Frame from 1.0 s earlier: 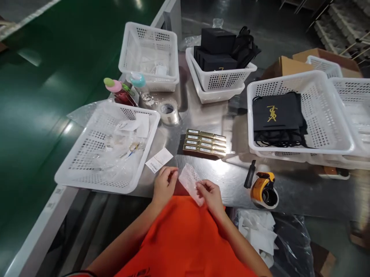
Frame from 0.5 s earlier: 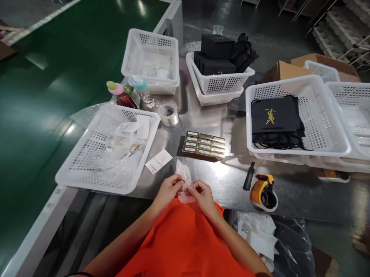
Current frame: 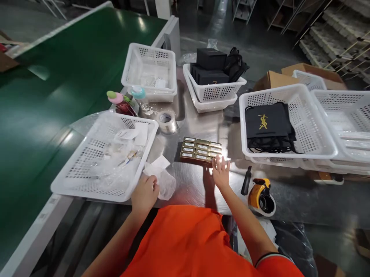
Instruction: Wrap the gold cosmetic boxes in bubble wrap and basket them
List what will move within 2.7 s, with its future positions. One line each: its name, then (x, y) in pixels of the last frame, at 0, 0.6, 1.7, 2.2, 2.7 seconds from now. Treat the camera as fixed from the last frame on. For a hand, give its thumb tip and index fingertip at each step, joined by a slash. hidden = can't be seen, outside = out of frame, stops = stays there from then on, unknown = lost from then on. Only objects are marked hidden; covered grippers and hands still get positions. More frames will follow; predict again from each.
bubble wrap pouch: (162, 182) (174, 183) (174, 185) (184, 175) (187, 179)
gold cosmetic box: (216, 159) (193, 184) (192, 194) (185, 175) (188, 184)
left hand: (153, 183)/(156, 184) (180, 182)/(181, 184) (192, 187)/(196, 188) (201, 195)/(206, 195) (196, 190)/(201, 190)
right hand: (215, 169)/(212, 158) (201, 184)/(199, 181) (190, 188)/(190, 190) unknown

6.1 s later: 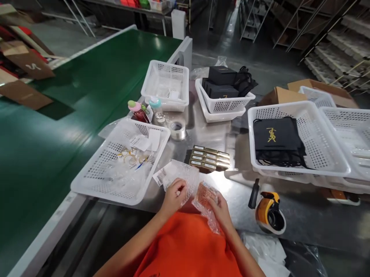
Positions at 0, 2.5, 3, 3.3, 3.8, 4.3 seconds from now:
bubble wrap pouch: (207, 204) (209, 194) (206, 203) (218, 189) (285, 150) (271, 146)
gold cosmetic box: (207, 197) (207, 186) (204, 202) (215, 185) (285, 149) (268, 146)
bubble wrap pouch: (180, 178) (208, 190) (208, 204) (218, 188) (285, 150) (273, 146)
left hand: (188, 186)/(187, 192) (211, 221)/(207, 230) (198, 198)/(191, 210) (218, 230)/(220, 236) (197, 212)/(199, 219) (176, 188)/(177, 194)

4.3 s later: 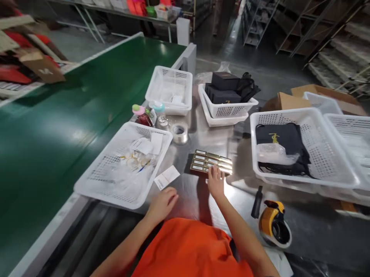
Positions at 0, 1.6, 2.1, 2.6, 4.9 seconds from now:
gold cosmetic box: (212, 172) (210, 203) (205, 197) (211, 193) (195, 181)
bubble wrap pouch: hidden (179, 177) (181, 174) (192, 188) (197, 182)
left hand: (176, 195)/(177, 200) (167, 179)/(166, 172) (169, 181)/(163, 168) (190, 191)/(187, 197) (201, 210)/(202, 214)
right hand: (210, 178)/(209, 168) (220, 195)/(209, 192) (211, 197)/(206, 189) (217, 192)/(213, 187) (196, 192)/(192, 193)

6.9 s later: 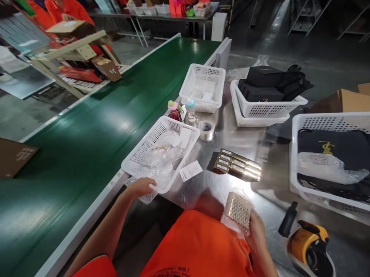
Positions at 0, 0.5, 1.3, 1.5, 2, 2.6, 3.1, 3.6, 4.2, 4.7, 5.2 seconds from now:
gold cosmetic box: (238, 212) (232, 205) (231, 202) (226, 213) (226, 210) (237, 205) (230, 204) (226, 193) (229, 196) (227, 187) (222, 198)
bubble wrap pouch: (237, 214) (227, 211) (249, 220) (239, 223) (234, 220) (246, 214) (241, 213) (236, 208) (248, 205) (256, 202) (255, 222)
bubble wrap pouch: (142, 190) (133, 180) (206, 178) (215, 184) (211, 182) (207, 177) (210, 175) (224, 175) (222, 178) (235, 188) (238, 210)
left hand: (151, 186)/(153, 186) (156, 178)/(150, 174) (211, 187)/(211, 192) (210, 189)/(211, 194) (212, 189)/(214, 195) (214, 198)/(216, 200) (218, 196)/(218, 200) (214, 195)/(216, 195) (226, 194)/(226, 198) (229, 213)/(230, 216) (231, 226)/(224, 228)
right hand: (243, 206)/(242, 208) (237, 203)/(237, 204) (240, 200)/(235, 195) (230, 208)/(226, 201) (229, 204)/(224, 199) (241, 201)/(235, 198) (226, 202)/(229, 200) (230, 199)/(225, 198) (229, 200)/(233, 193) (235, 198)/(232, 197) (228, 204)/(224, 210)

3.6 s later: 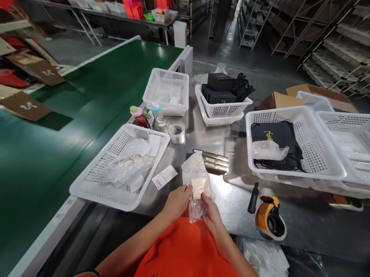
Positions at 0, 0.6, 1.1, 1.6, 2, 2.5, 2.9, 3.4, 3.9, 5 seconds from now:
bubble wrap pouch: (268, 151) (268, 151) (268, 151) (268, 151) (268, 151) (268, 151) (268, 151) (268, 151) (268, 151) (233, 168)
bubble wrap pouch: (269, 151) (269, 151) (269, 151) (269, 151) (269, 151) (269, 151) (269, 151) (269, 151) (269, 151) (234, 168)
gold cosmetic box: (198, 187) (201, 190) (199, 182) (194, 193) (202, 197) (253, 164) (292, 150) hidden hidden hidden
bubble wrap pouch: (198, 196) (207, 191) (214, 186) (213, 203) (224, 202) (292, 170) (295, 150) (246, 150) (246, 150) (263, 164)
bubble wrap pouch: (195, 171) (191, 174) (202, 180) (204, 198) (218, 201) (278, 169) (296, 150) (247, 150) (247, 150) (264, 164)
gold cosmetic box: hidden hidden hidden hidden hidden (195, 167) (195, 167) (195, 167) (207, 165) (280, 177)
white basket with black pouches: (293, 144) (293, 144) (293, 144) (293, 144) (293, 144) (293, 144) (293, 144) (293, 144) (293, 144) (249, 157)
left hand: (187, 192)/(190, 192) (198, 189)/(199, 192) (202, 205)/(204, 208) (204, 216)/(198, 220) (194, 194)/(186, 198) (209, 223)/(217, 222) (181, 202)/(185, 204) (135, 177)/(138, 174) (140, 168)/(134, 163) (228, 191)/(227, 189)
right hand: (202, 192)/(198, 192) (201, 193)/(205, 186) (206, 189)/(204, 189) (198, 196)/(197, 203) (230, 200)/(221, 195) (261, 170)/(259, 169) (281, 159)/(281, 156) (193, 172)/(188, 165) (203, 173)/(203, 168) (288, 180)/(283, 180)

